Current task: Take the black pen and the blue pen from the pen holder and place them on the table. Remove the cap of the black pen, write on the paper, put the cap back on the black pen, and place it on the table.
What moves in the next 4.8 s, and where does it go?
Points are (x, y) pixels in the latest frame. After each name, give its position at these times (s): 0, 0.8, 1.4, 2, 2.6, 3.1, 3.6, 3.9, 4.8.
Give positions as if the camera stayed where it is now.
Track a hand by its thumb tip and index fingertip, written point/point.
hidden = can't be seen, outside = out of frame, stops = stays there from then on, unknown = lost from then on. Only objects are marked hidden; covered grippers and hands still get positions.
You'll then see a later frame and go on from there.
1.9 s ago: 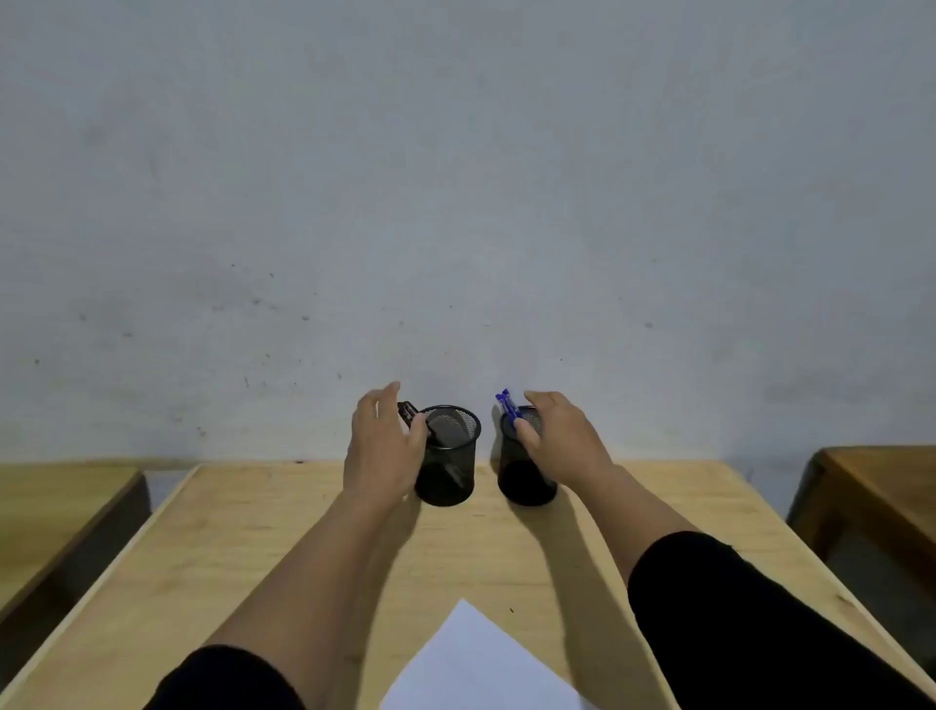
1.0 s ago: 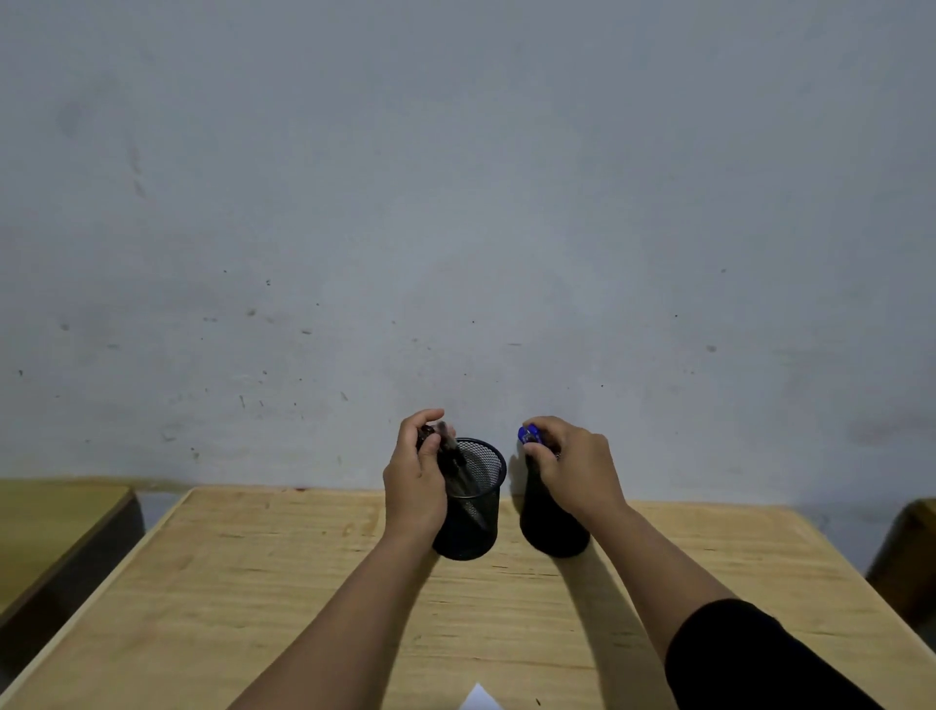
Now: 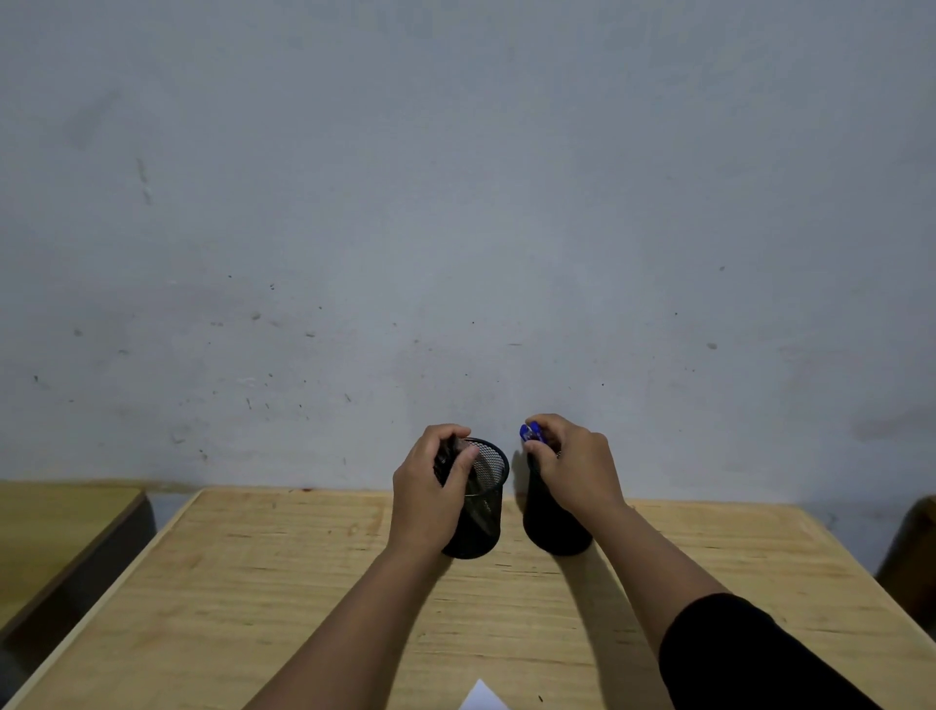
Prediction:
black gel pen: hidden (440, 417) (428, 623) (420, 650) (439, 621) (670, 642) outside outside outside
black gel pen: hidden (440, 397) (421, 581) (414, 567) stops
pair of blue gel pens: (534, 439) (571, 389) (575, 615) (542, 657) stops
black pen cap: hidden hidden hidden hidden (369, 647) (319, 654) outside stops
left hand: (475, 446)/(472, 433) (393, 354)/(393, 328) (371, 562)/(367, 551) (384, 642)/(378, 623) (389, 645)/(399, 628) (327, 671)/(340, 654) outside/(418, 688) outside outside
right hand: (528, 439)/(526, 421) (574, 342)/(578, 320) (610, 587)/(616, 577) (494, 632)/(494, 617) (457, 607)/(455, 613) (591, 615)/(592, 631) (517, 709)/outside outside outside

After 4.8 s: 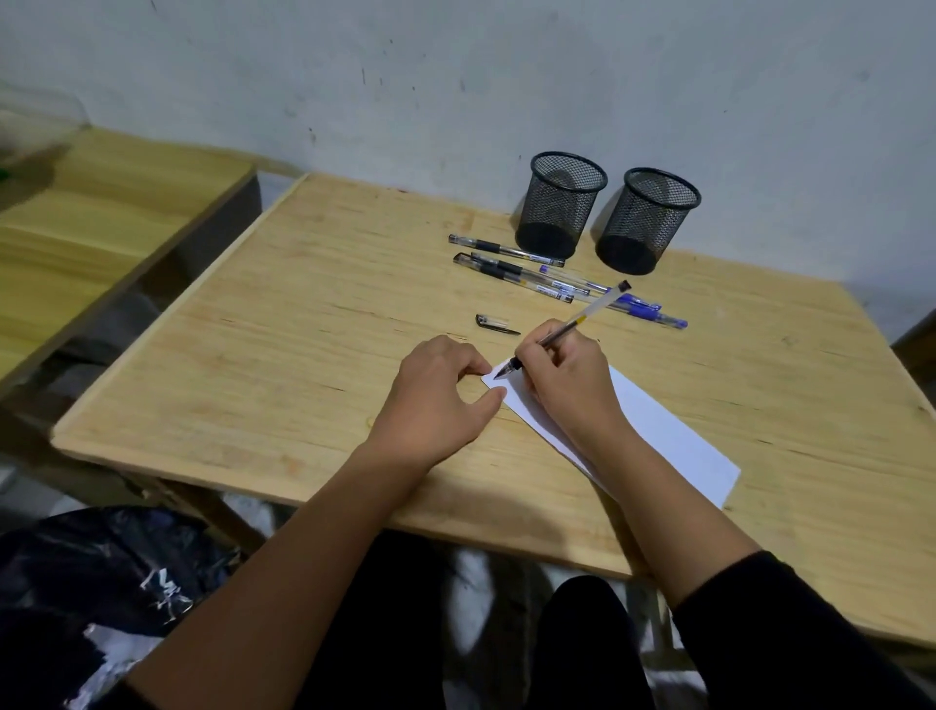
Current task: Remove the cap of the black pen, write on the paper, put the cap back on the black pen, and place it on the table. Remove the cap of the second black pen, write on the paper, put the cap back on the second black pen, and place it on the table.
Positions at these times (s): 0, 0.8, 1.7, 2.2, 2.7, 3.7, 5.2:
black gel pen: (563, 331) (559, 329) (614, 310) (609, 303) (592, 286) (496, 287) hidden
left hand: (500, 384)/(491, 366) (500, 385)/(492, 372) (487, 318)/(485, 299) (494, 312)/(498, 303) (512, 306)/(526, 300) (460, 325)/(436, 294) (486, 269)/(485, 252)
right hand: (527, 347)/(516, 358) (523, 352)/(513, 360) (570, 307)/(561, 313) (579, 293)/(567, 311) (556, 282)/(561, 291) (523, 312)/(518, 313) (549, 289)/(546, 288)

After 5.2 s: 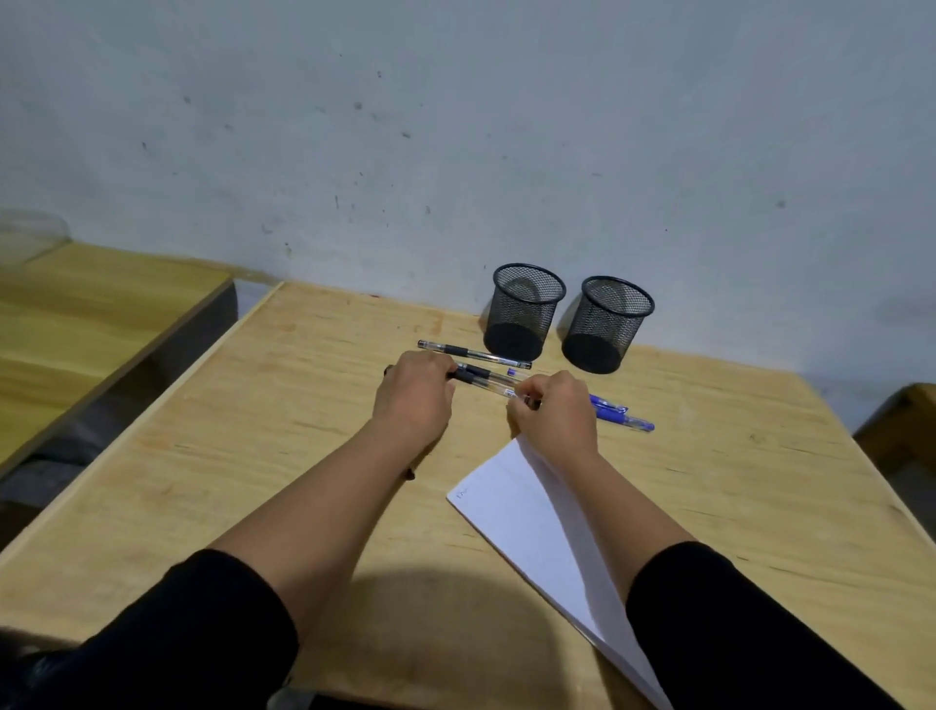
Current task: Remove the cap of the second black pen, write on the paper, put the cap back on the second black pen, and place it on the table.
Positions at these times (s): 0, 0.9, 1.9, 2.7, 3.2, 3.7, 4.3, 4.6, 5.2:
black gel pen: (486, 385) (571, 389) (645, 460) (571, 460) (537, 462) (538, 466) (544, 461) (559, 456) (601, 433)
black pen cap: hidden (503, 388) (481, 431) (467, 431) (467, 431) (467, 431) (467, 431) (467, 431) (472, 419)
left hand: (452, 378)/(452, 359) (514, 390)/(525, 378) (483, 420)/(495, 412) (495, 532)/(470, 498) (491, 530)/(468, 497) (493, 532)/(469, 499) (493, 531)/(468, 498) (490, 520)/(468, 495) (466, 419)/(472, 410)
right hand: (516, 395)/(514, 392) (553, 376)/(546, 385) (611, 433)/(591, 430) (527, 460)/(518, 472) (505, 471)/(498, 485) (505, 476)/(499, 486) (508, 470)/(502, 480) (518, 458)/(510, 471) (565, 414)/(552, 421)

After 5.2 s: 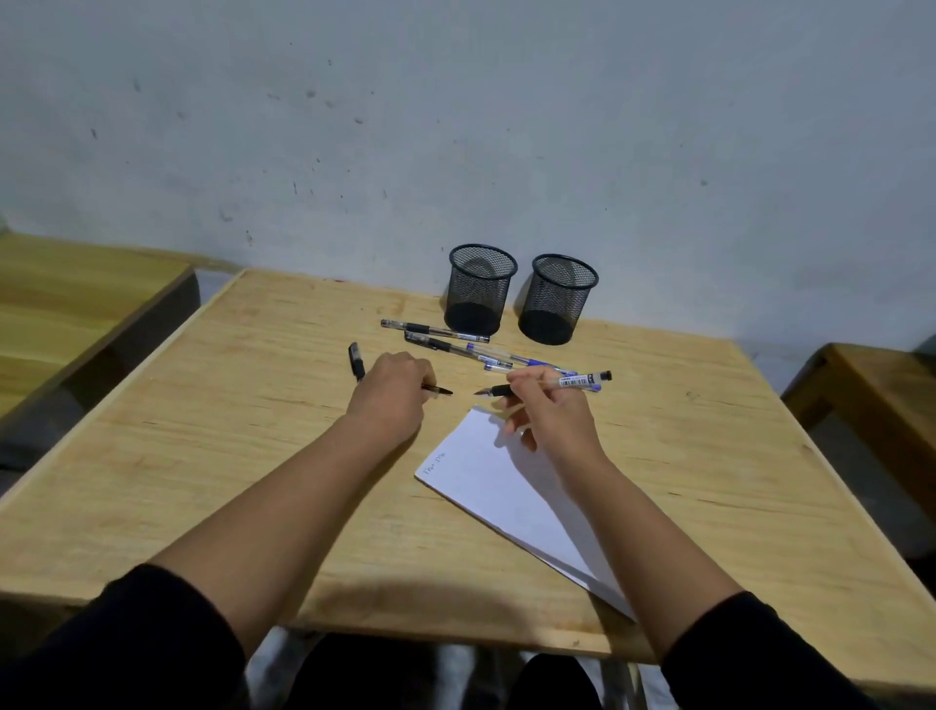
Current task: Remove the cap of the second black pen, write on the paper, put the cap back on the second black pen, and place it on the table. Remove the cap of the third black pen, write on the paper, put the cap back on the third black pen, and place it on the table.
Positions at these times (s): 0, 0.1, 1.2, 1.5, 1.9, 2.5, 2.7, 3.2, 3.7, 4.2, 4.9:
black gel pen: (544, 385) (543, 381) (437, 376) (403, 387) (382, 393) (395, 403) (408, 402) stops
black gel pen: (456, 350) (456, 350) (456, 350) (456, 350) (456, 350) (456, 350) (456, 350) (456, 348) (461, 311) (558, 350) (589, 410)
black pen cap: (433, 388) (436, 382) (401, 339) hidden hidden hidden hidden hidden hidden hidden hidden
black pen cap: hidden hidden hidden hidden hidden hidden hidden hidden (419, 313) (489, 337) (466, 394)
left hand: (428, 388)/(433, 380) (432, 386)/(437, 375) (382, 326)/(404, 317) (349, 362)/(345, 334) (338, 405)/(322, 383) (341, 391)/(331, 375) (377, 343)/(375, 333) (431, 340)/(435, 330) (418, 304)/(428, 306) (493, 335)/(494, 333) (473, 393)/(477, 392)
right hand: (515, 374)/(503, 379) (513, 370)/(509, 379) (455, 397)/(451, 397) (418, 417)/(409, 421) (396, 406)/(391, 411) (405, 386)/(401, 392) (441, 357)/(441, 353) (465, 340)/(468, 338) (487, 305)/(484, 306) (528, 333)/(526, 339) (554, 396)/(540, 398)

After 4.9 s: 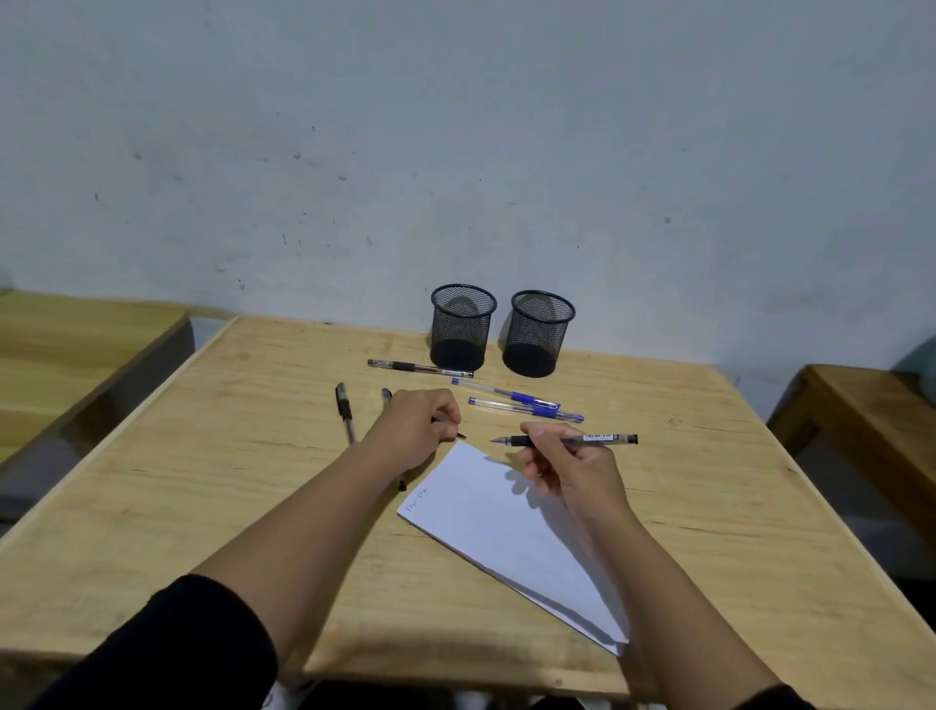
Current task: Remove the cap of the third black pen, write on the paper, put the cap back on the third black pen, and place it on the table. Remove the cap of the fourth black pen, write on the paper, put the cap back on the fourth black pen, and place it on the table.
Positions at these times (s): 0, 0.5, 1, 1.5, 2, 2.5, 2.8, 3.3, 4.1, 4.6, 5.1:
black gel pen: (565, 441) (504, 437) (475, 432) (473, 432) (480, 428) (496, 424) (544, 411) (540, 407) (514, 396) (440, 434) (522, 434)
left hand: (456, 428)/(459, 426) (427, 511)/(419, 494) (426, 511)/(417, 494) (426, 512)/(417, 495) (426, 509)/(417, 492) (427, 506)/(419, 489) (440, 426)/(439, 410) (445, 413)/(450, 408) (444, 411)/(458, 409) (410, 365)/(414, 343) (446, 389)/(431, 364)
right hand: (530, 429)/(518, 431) (468, 452)/(457, 452) (447, 448)/(441, 461) (444, 455)/(439, 465) (447, 448)/(443, 458) (461, 436)/(454, 446) (507, 410)/(499, 421) (513, 402)/(509, 415) (480, 399)/(482, 403) (436, 424)/(432, 425) (501, 394)/(505, 392)

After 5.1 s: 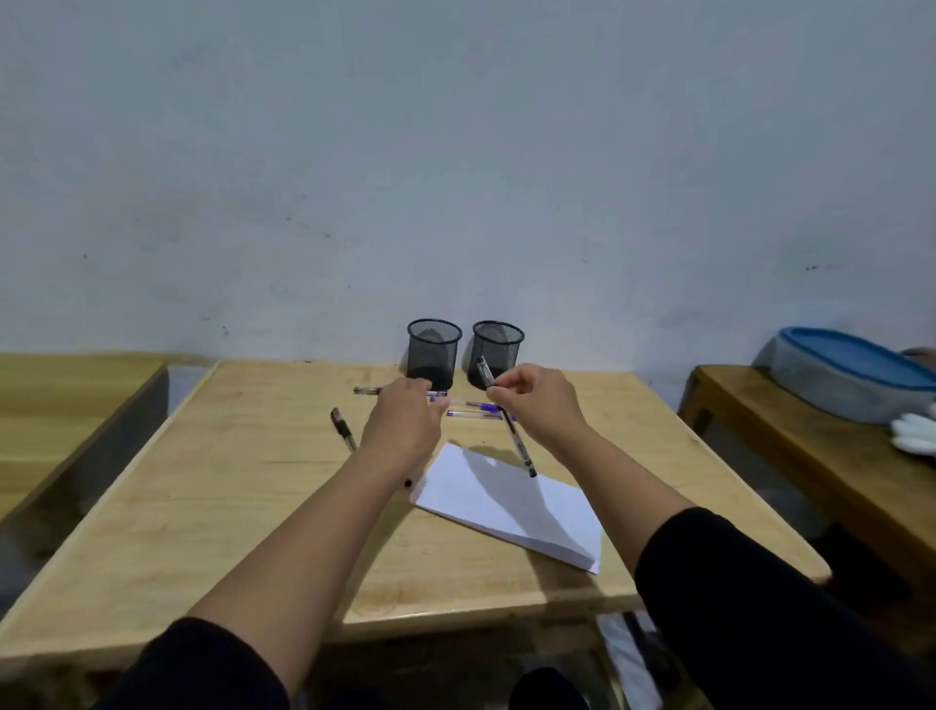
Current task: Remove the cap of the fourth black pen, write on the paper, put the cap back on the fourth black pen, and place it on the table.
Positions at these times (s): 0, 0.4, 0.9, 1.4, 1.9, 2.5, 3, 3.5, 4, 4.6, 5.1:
black gel pen: (507, 417) (633, 434) (904, 614) outside hidden hidden hidden hidden hidden hidden hidden
black gel pen: (395, 392) (395, 392) (395, 392) (395, 392) (395, 392) (395, 392) (395, 392) (390, 393) (427, 357) (575, 384) (532, 419)
black pen cap: hidden hidden hidden hidden hidden hidden hidden (361, 386) (379, 366) (412, 402) (424, 437)
left hand: (443, 393)/(426, 377) (569, 398)/(546, 381) (788, 546)/(750, 509) (777, 585)/(754, 547) (775, 534)/(740, 512) (493, 367)/(470, 360) (367, 383)/(365, 379) (356, 381)/(360, 382) (376, 362)/(385, 362) (406, 405)/(412, 402) (414, 426)/(422, 421)
right hand: (489, 389)/(491, 388) (634, 402)/(635, 399) (901, 580)/(909, 578) outside (913, 599)/(906, 576) (573, 384)/(576, 368) (410, 395)/(408, 385) (389, 384)/(386, 385) (418, 353)/(416, 355) (542, 382)/(542, 385) (502, 417)/(497, 421)

